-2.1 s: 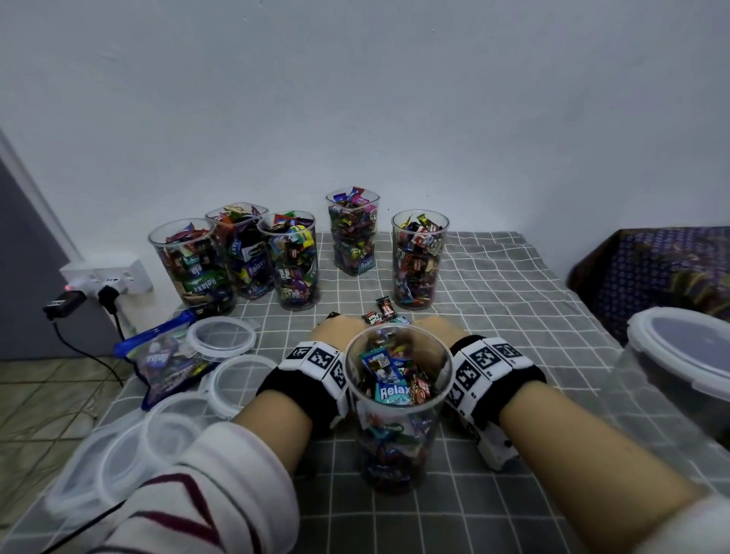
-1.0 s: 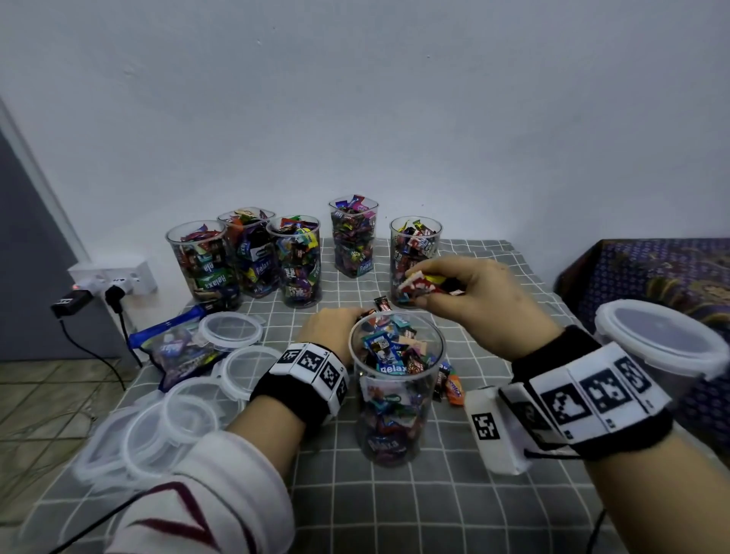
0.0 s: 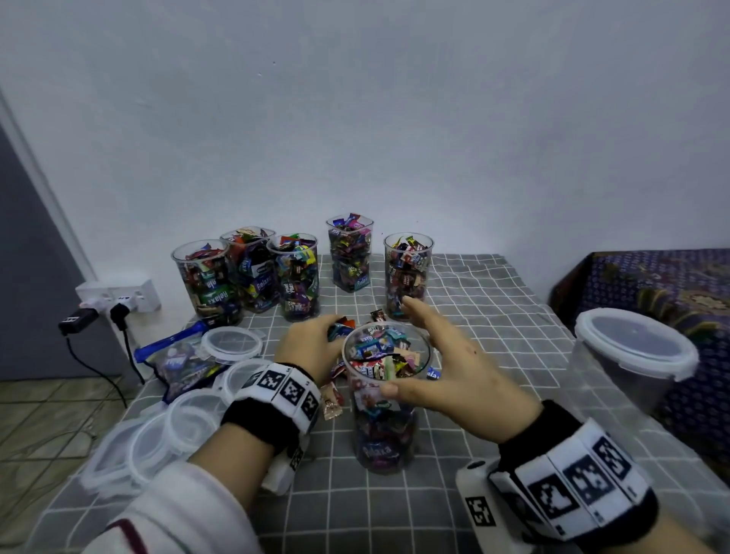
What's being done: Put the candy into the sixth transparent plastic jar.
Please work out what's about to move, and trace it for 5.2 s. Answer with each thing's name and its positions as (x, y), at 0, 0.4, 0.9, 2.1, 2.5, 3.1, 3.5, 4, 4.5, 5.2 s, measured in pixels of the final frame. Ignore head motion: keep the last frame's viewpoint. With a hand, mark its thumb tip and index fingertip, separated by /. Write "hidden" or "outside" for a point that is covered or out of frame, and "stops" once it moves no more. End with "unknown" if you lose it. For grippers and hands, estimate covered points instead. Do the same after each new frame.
handful of blue and red candies: (341, 328) (338, 301) (378, 323) hidden hidden hidden hidden hidden hidden hidden
handful of mixed wrapped candies: hidden hidden hidden hidden hidden hidden hidden (427, 308) (379, 347) hidden
handful of mixed wrapped candies: hidden hidden hidden hidden hidden hidden hidden hidden (334, 338) (390, 335)
left hand: (352, 331)/(343, 313) (352, 306)/(345, 288) (397, 326)/(398, 310) (360, 365)/(359, 333) unknown
right hand: (372, 393)/(395, 291) (379, 412)/(395, 328) (385, 409)/(395, 334) (419, 413)/(403, 341) unknown

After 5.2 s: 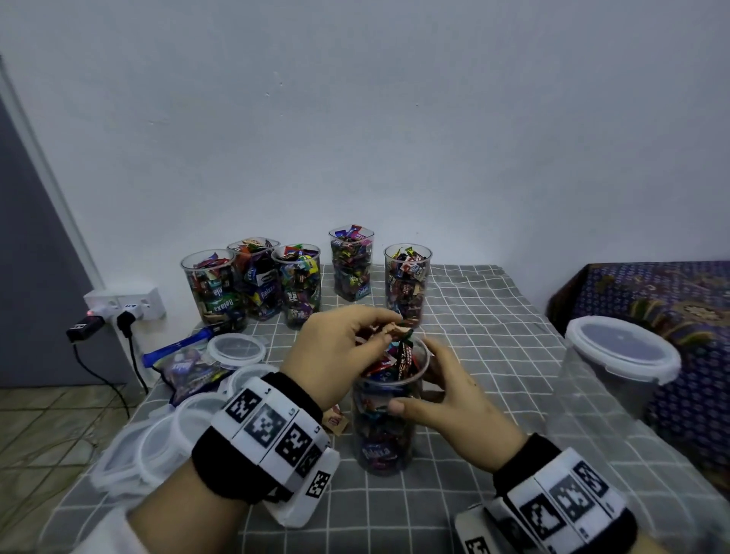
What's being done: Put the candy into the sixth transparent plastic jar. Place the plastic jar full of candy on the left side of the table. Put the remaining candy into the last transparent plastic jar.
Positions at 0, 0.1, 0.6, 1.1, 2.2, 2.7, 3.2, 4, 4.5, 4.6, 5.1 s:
clear plastic jar full of candy: (387, 407) (387, 407) (385, 403) (386, 400) (467, 317) (469, 311) stops
clear round plastic jar: (599, 392) (599, 392) (599, 392) (599, 392) (599, 392) (599, 392) (593, 370) (409, 387) (399, 389) (400, 388) (392, 391)
translucent clip-on lid: (623, 346) (623, 346) (623, 346) (623, 346) (623, 346) (623, 346) (604, 322) (408, 337) (396, 342) (398, 341) (390, 339)
left hand: (389, 332)/(405, 314) (397, 334)/(408, 312) (412, 388)/(363, 305) (418, 402)/(382, 321) (509, 300)/(437, 259) (644, 391)/(569, 290) (636, 376)/(585, 294) (432, 402)/(395, 318) (388, 402)/(353, 300) (377, 381)/(358, 309) (408, 409)/(386, 343)
right hand: (388, 406)/(402, 338) (390, 406)/(402, 340) (422, 426)/(439, 368) (491, 460)/(483, 408) (476, 452)/(487, 397) (469, 450)/(478, 406) (475, 443)/(484, 413) (483, 455)/(483, 398) (455, 437)/(481, 393) (461, 413)/(476, 360) (409, 379)/(394, 343)

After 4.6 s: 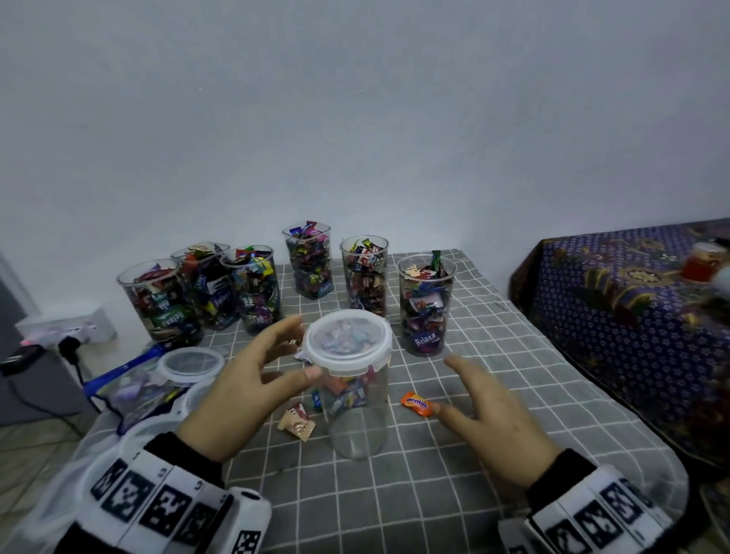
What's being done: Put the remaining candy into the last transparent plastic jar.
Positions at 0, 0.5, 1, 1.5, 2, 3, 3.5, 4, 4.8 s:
clear round plastic jar: (354, 388) (349, 391) (348, 391) (346, 391) (345, 392) (358, 411) (359, 416) (369, 419) (362, 413)
translucent clip-on lid: (348, 339) (342, 338) (343, 338) (341, 336) (344, 337) (352, 345) (359, 354) (377, 367) (363, 352)
left hand: (324, 386)/(307, 310) (367, 407)/(343, 341) (366, 402)/(349, 350) (366, 402)/(346, 356) (369, 396)/(344, 346) (377, 420)/(358, 358) (366, 436)/(358, 359) (359, 439)/(368, 363) (363, 441)/(353, 346)
right hand: (421, 404)/(435, 347) (366, 376)/(350, 341) (355, 362)/(354, 351) (352, 355)/(352, 348) (349, 359)/(356, 355) (377, 351)/(360, 339) (334, 314)/(348, 343) (341, 342)/(345, 368) (385, 319)/(376, 326)

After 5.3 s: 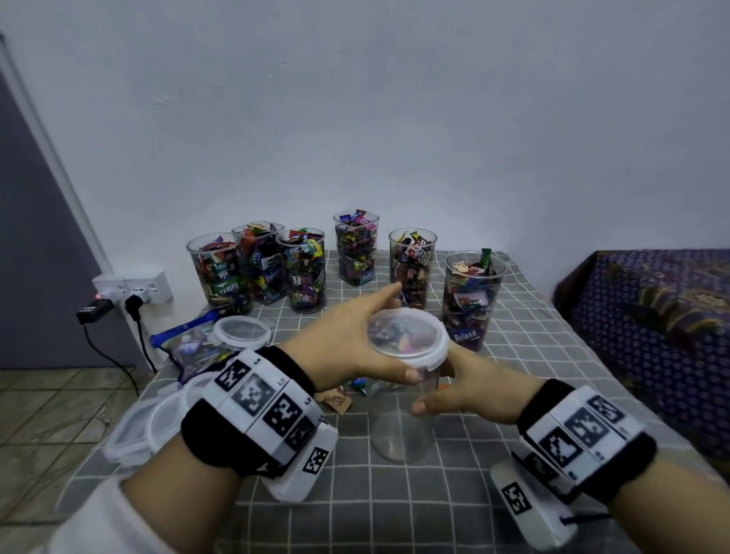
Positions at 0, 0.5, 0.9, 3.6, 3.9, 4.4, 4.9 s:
clear round plastic jar: (404, 390) (375, 386) (384, 388) (398, 393) stops
translucent clip-on lid: (406, 336) (361, 324) (283, 267) hidden hidden hidden hidden
handful of dark blue candies: hidden hidden hidden hidden (419, 364) (422, 281) (391, 340)
handful of blue and orange candies: hidden hidden hidden hidden (377, 357) (361, 302) (357, 290)
left hand: (422, 383)/(403, 280) (370, 357)/(364, 270) (301, 294)/(286, 228) (373, 377)/(372, 376) (373, 353)/(381, 352) (363, 299)/(371, 290) (356, 288)/(367, 273)
right hand: (408, 408)/(394, 338) (376, 406)/(369, 332) (386, 410)/(384, 345) (405, 375)/(399, 368) (424, 363)/(418, 361) (418, 294)/(414, 292) (403, 333)/(369, 318)

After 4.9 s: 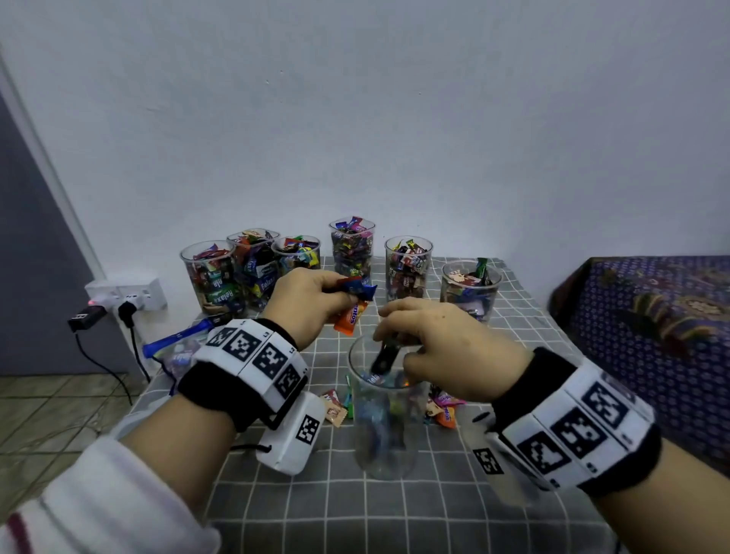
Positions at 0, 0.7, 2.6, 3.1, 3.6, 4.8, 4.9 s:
handful of blue and orange candies: (352, 302) (391, 349) hidden hidden hidden hidden hidden
handful of dark blue candies: hidden hidden hidden (443, 378) (445, 292) hidden hidden
handful of blue and green candies: hidden hidden hidden (354, 380) (345, 297) (409, 348) hidden
left hand: (352, 300)/(362, 284) (395, 341)/(414, 331) (360, 398)/(358, 398) (353, 383)/(352, 382) (360, 309)/(356, 294) (430, 358)/(437, 325) (431, 352)/(436, 315)
right hand: (399, 347)/(364, 331) (393, 410)/(403, 340) (411, 408)/(411, 404) (441, 385)/(426, 384) (446, 302)/(436, 298) (400, 415)/(408, 331) (395, 416)/(408, 333)

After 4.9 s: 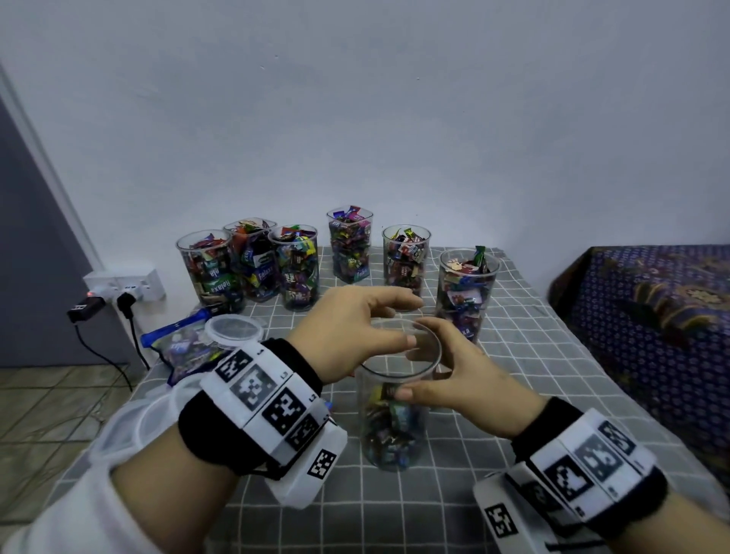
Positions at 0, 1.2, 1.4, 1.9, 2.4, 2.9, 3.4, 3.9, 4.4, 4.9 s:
clear round plastic jar: (396, 395) (281, 386) (292, 379) (321, 358) (348, 347) (357, 344) stops
handful of red, blue and yellow candies: hidden (346, 363) (354, 371) (376, 391) (398, 416) (422, 341) (342, 287) hidden hidden hidden
left hand: (425, 339)/(431, 301) (279, 398)/(267, 310) (296, 379)/(275, 305) (328, 346)/(298, 291) (360, 335)/(327, 284) (368, 332)/(334, 283) stops
right hand: (389, 402)/(403, 320) (350, 406)/(321, 377) (348, 390)/(342, 364) (382, 393)/(363, 377) (403, 418)/(380, 401) (419, 354)/(418, 348) (339, 296)/(341, 280) (404, 273)/(393, 279) (438, 414)/(436, 408) (386, 408)/(382, 398)

